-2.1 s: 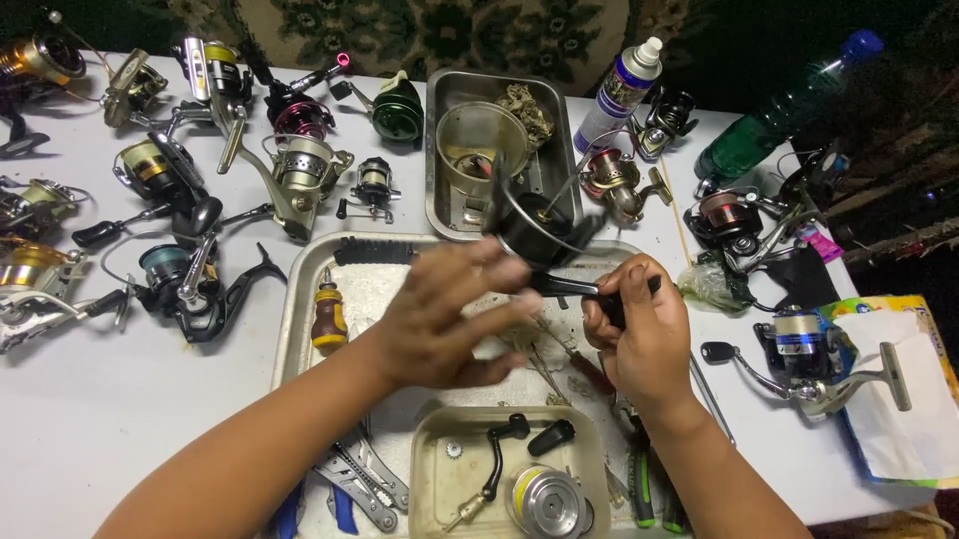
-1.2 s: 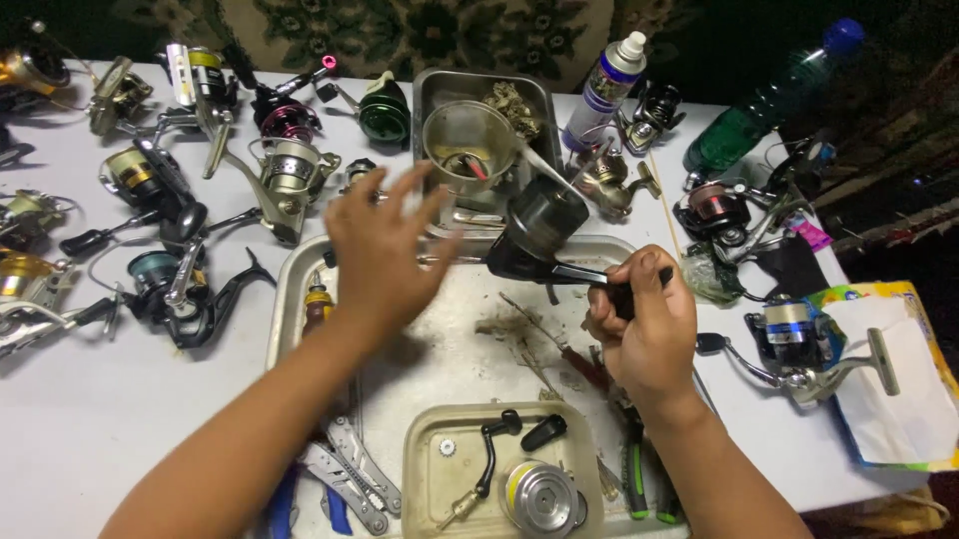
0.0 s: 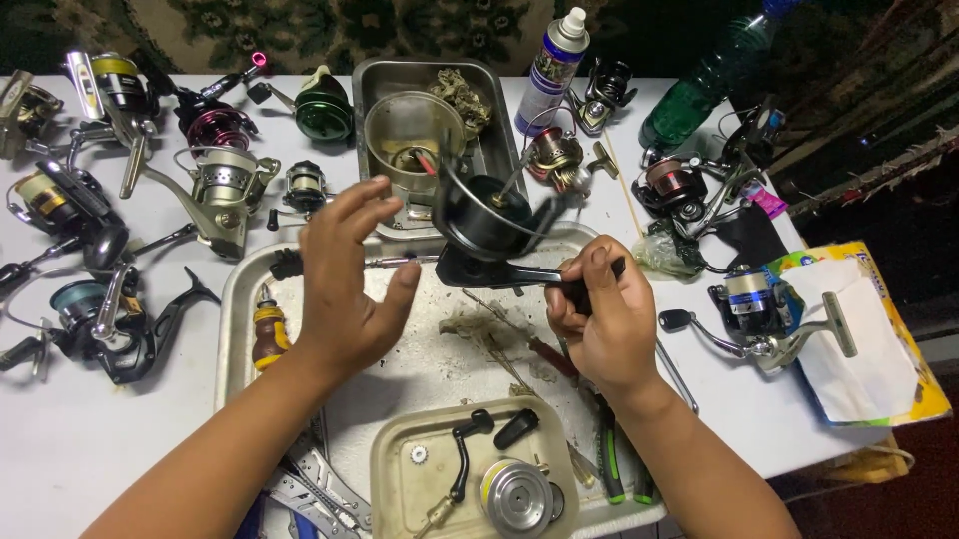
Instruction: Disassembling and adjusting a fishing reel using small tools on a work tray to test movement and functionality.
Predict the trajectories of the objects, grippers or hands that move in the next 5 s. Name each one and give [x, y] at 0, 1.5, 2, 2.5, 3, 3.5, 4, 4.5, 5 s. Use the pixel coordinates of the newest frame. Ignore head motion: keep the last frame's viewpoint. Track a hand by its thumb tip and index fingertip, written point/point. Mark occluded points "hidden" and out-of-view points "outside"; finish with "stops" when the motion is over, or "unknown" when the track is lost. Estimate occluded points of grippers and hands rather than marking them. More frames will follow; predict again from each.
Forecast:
black spinning reel body with shaft: [477, 269] [478, 271] [432, 279] [411, 293] [432, 322] [433, 317] [432, 317] [430, 318] [432, 328]
dark reel rotor with wire bail: [489, 220] [490, 220] [444, 234] [452, 271] [477, 316] [478, 316] [476, 315] [478, 315] [479, 324]
left hand: [411, 264]/[403, 203] [399, 230]/[402, 177] [443, 281]/[440, 207] [448, 310]/[451, 245] [467, 352]/[477, 281] [469, 339]/[473, 278] [467, 333]/[469, 276] [466, 335]/[468, 278] [467, 350]/[462, 282]
right hand: [605, 245]/[574, 274] [610, 244]/[577, 274] [545, 275]/[527, 294] [550, 276]/[547, 250] [498, 321]/[495, 312] [499, 320]/[493, 315] [495, 323]/[495, 313] [498, 322]/[494, 308] [500, 329]/[502, 319]

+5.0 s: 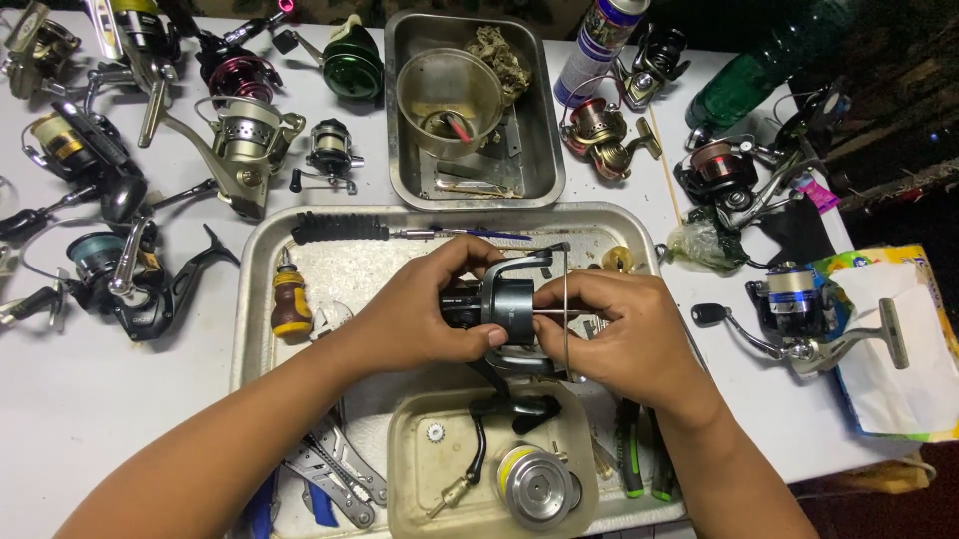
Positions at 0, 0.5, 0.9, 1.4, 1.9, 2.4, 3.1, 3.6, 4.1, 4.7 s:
black spinning reel body with shaft: [463, 310] [463, 306] [462, 305] [464, 309] [468, 312] [465, 309] [466, 311] [462, 306] [454, 292] [452, 288]
dark reel rotor with wire bail: [512, 310] [512, 305] [510, 306] [512, 310] [516, 316] [515, 312] [514, 315] [511, 310] [501, 291] [500, 280]
left hand: [500, 337]/[496, 263] [499, 327]/[496, 258] [498, 327]/[493, 256] [506, 337]/[501, 264] [505, 342]/[504, 269] [505, 336]/[501, 266] [502, 335]/[502, 265] [498, 327]/[497, 264] [487, 303]/[485, 249] [481, 289]/[493, 243]
right hand: [537, 318]/[539, 307] [542, 317]/[537, 306] [540, 314]/[534, 302] [535, 314]/[530, 313] [544, 309]/[535, 311] [543, 321]/[538, 305] [541, 305]/[543, 322] [538, 318]/[533, 304] [583, 281]/[576, 278] [552, 340]/[539, 252]

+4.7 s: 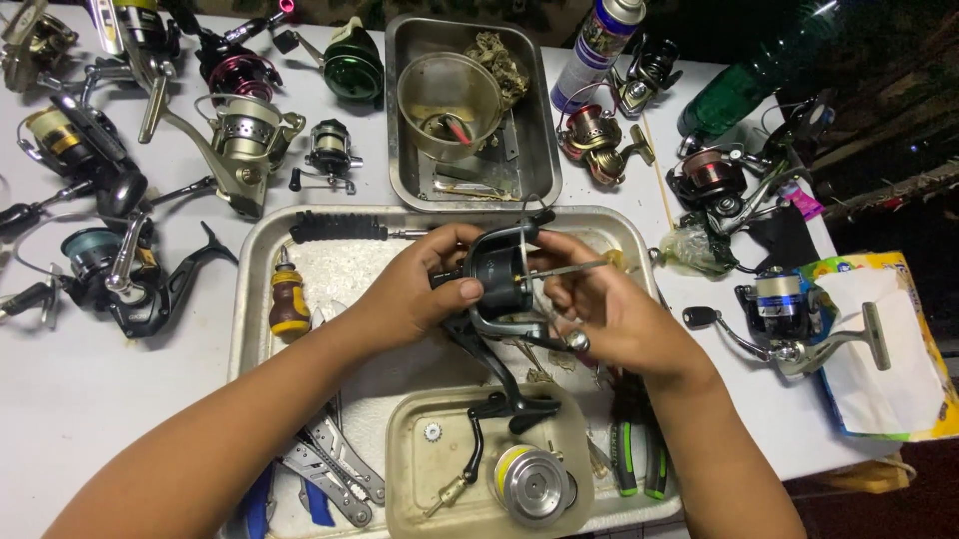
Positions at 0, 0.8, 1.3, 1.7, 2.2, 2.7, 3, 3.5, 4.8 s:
black spinning reel body with shaft: [454, 287] [459, 307] [458, 285] [466, 280] stops
dark reel rotor with wire bail: [502, 280] [517, 318] [724, 253] [739, 212] [678, 211] [659, 200] [660, 199] [655, 200] [671, 207]
left hand: [483, 288]/[494, 244] [479, 349]/[522, 253] [459, 290]/[485, 250] [473, 287]/[480, 241] [474, 290]/[479, 247] [485, 283]/[485, 243] [485, 284]/[484, 244] [492, 297]/[486, 243] [495, 307]/[482, 252]
right hand: [553, 339]/[539, 253] [500, 406]/[610, 211] [782, 313]/[812, 168] [805, 231]/[733, 157] [742, 218]/[657, 169] [723, 204]/[640, 164] stops

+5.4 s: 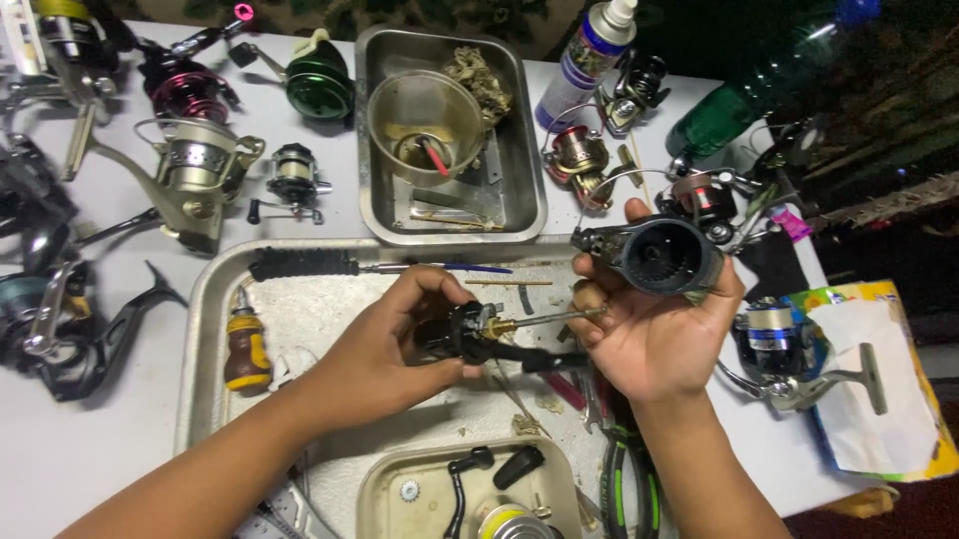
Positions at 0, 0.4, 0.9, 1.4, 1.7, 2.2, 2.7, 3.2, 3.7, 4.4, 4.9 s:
black spinning reel body with shaft: [458, 334] [453, 341] [473, 361] [474, 364] [473, 363] [469, 345] [469, 347] [465, 352] [466, 355] [465, 341] [475, 363]
dark reel rotor with wire bail: [665, 256] [665, 252] [663, 267] [660, 268] [655, 260] [637, 246] [632, 244] [628, 245] [642, 247] [645, 248] [662, 255]
left hand: [473, 372]/[462, 307] [468, 364]/[491, 310] [478, 382]/[510, 341] [474, 389]/[508, 344] [470, 392]/[507, 342] [484, 379]/[500, 317] [485, 381]/[501, 315] [486, 389]/[492, 322] [490, 400]/[495, 308] [491, 377]/[495, 308] [469, 393]/[507, 344]
right hand: [719, 255]/[633, 211] [731, 266]/[643, 204] [738, 298]/[665, 216] [737, 302]/[665, 213] [725, 287]/[647, 221] [707, 262]/[599, 243] [700, 261]/[595, 241] [697, 259]/[595, 240] [707, 261]/[627, 213] [714, 262]/[599, 249] [735, 278]/[609, 246]

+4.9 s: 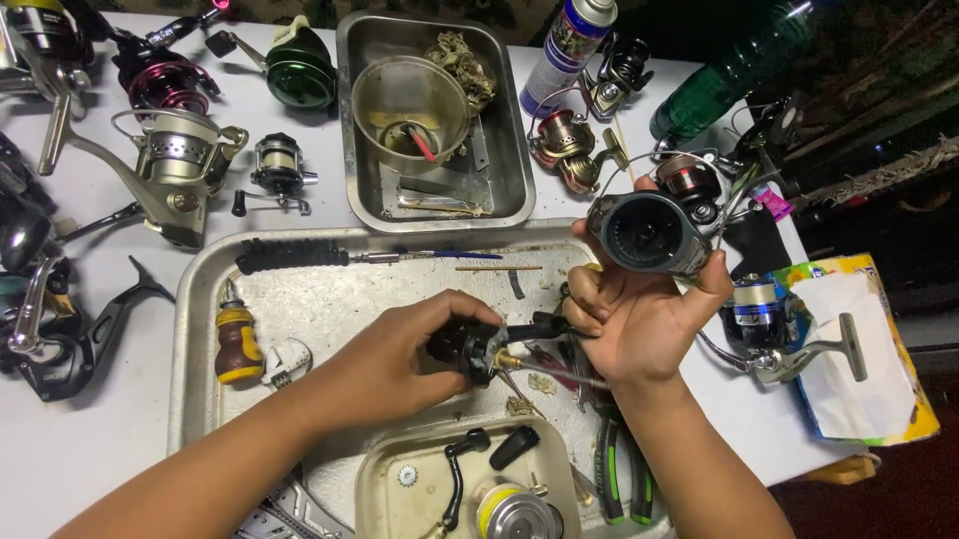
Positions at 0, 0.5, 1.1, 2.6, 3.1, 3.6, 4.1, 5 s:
black spinning reel body with shaft: [468, 346] [470, 354] [473, 360] [469, 362] [471, 363] [469, 352] [468, 342] [452, 328]
dark reel rotor with wire bail: [647, 232] [648, 239] [648, 238] [643, 235] [643, 234] [645, 228] [643, 233] [616, 267]
left hand: [462, 376]/[499, 326] [456, 379]/[502, 334] [446, 382]/[506, 349] [447, 383]/[507, 348] [449, 383]/[507, 348] [455, 384]/[505, 329] [471, 378]/[498, 317] [483, 360]/[482, 314]
right hand: [718, 252]/[596, 225] [722, 262]/[646, 183] [719, 259]/[643, 184] [711, 257]/[638, 187] [715, 252]/[633, 184] [697, 234]/[617, 190] [697, 236]/[616, 190] [671, 297]/[625, 194]

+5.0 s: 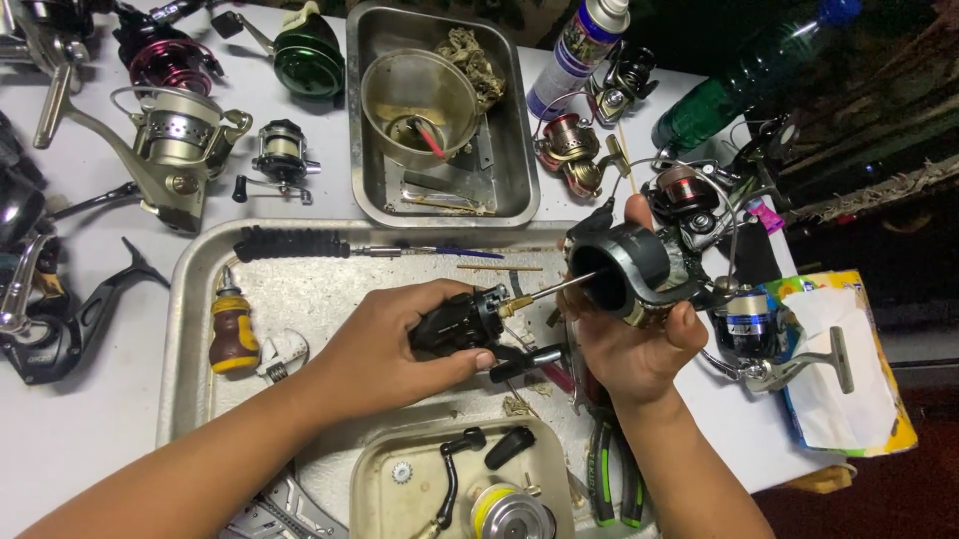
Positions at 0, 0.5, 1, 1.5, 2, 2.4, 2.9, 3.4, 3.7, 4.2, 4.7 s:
black spinning reel body with shaft: [457, 326] [458, 325] [448, 325] [444, 316] [428, 329] [423, 345] [431, 344] [431, 342] [427, 341] [425, 332] [408, 339]
dark reel rotor with wire bail: [623, 273] [591, 276] [518, 313] [509, 313] [494, 315] [492, 335] [503, 312] [495, 323] [496, 325] [483, 325] [471, 312]
left hand: [488, 360]/[487, 313] [475, 355]/[483, 301] [468, 355]/[490, 291] [459, 347]/[482, 293] [467, 370]/[485, 292] [452, 389]/[485, 311] [464, 391]/[490, 318] [464, 386]/[485, 317] [464, 386]/[483, 320] [471, 376]/[483, 307] [459, 379]/[482, 301]
right hand: [678, 304]/[634, 200] [619, 339]/[622, 220] [503, 395]/[528, 256] [486, 389]/[521, 256] [531, 385]/[497, 238] [644, 296]/[487, 276] [528, 378]/[567, 296] [533, 380]/[498, 280] [498, 371]/[560, 310] [499, 368]/[503, 278] [597, 396]/[526, 268]

